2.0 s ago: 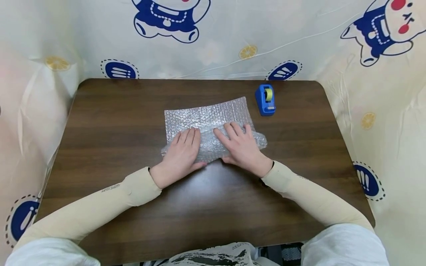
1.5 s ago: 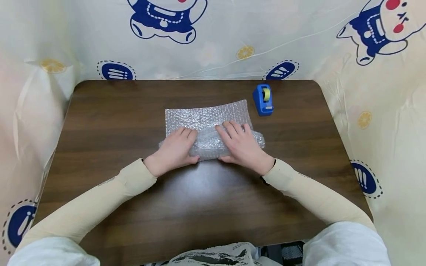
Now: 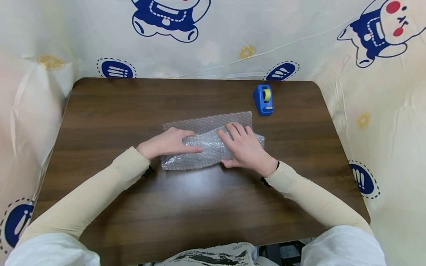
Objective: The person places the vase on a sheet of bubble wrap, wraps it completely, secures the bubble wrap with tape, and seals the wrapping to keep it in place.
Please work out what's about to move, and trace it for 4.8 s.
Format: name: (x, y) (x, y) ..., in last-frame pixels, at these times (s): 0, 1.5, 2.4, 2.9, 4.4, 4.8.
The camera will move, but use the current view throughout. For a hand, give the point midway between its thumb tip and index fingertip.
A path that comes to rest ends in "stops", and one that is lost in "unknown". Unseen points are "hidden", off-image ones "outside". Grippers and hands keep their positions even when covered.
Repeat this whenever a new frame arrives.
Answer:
vase in clear bubble wrap: (211, 145) (210, 138) (211, 136) (210, 130) stops
left hand: (193, 142) (196, 143) (193, 136) stops
right hand: (213, 146) (212, 137) (210, 137) (209, 129) stops

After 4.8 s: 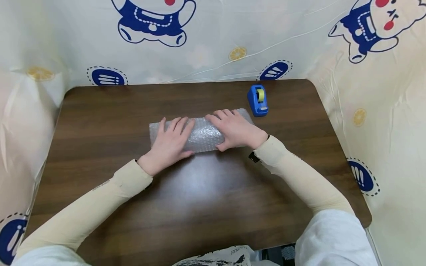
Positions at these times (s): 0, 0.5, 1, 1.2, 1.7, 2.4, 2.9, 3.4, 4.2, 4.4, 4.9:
vase in clear bubble wrap: (202, 134) (202, 132) (204, 130) (204, 127) (207, 141) (203, 139) (202, 136) (203, 141) (203, 140) (202, 138) (202, 132)
right hand: (204, 133) (204, 131) (205, 131) (206, 131) (206, 139) (203, 137) (202, 133) (202, 136) (204, 144) (203, 138) (203, 129)

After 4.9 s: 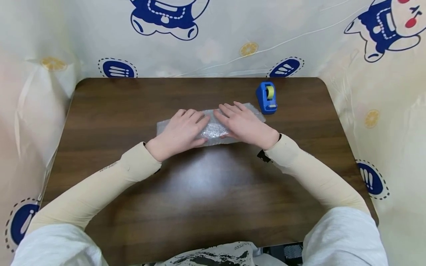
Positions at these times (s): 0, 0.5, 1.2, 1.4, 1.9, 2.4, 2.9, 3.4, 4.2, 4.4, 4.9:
left hand: (202, 128) (199, 126) (196, 122) (199, 125) (195, 117) (198, 118) (190, 119) (189, 128) stops
right hand: (212, 125) (212, 122) (212, 120) (213, 120) (210, 125) (211, 124) (210, 124) (211, 127) (249, 106) (274, 96) (268, 111)

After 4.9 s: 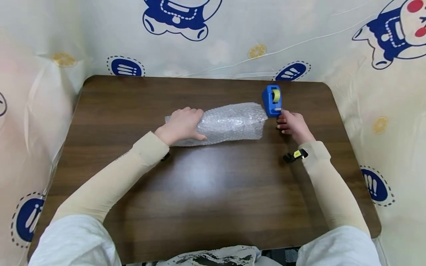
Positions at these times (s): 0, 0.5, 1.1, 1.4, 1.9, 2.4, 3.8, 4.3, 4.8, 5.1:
right hand: (274, 114) (273, 112) (272, 113) (276, 111) (282, 106) (274, 106) (278, 119) (277, 120) (278, 123) (276, 124)

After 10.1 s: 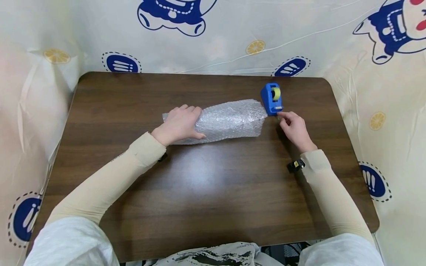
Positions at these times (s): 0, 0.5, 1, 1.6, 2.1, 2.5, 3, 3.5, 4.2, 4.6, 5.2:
strip of clear tape: (278, 113) (278, 119) (277, 119) (264, 127) (244, 128) (233, 127) (222, 127) (214, 127) (212, 126) (212, 125) hidden
right hand: (275, 117) (274, 121) (274, 120) (259, 125) (240, 128) (228, 135) (218, 128) (208, 130) stops

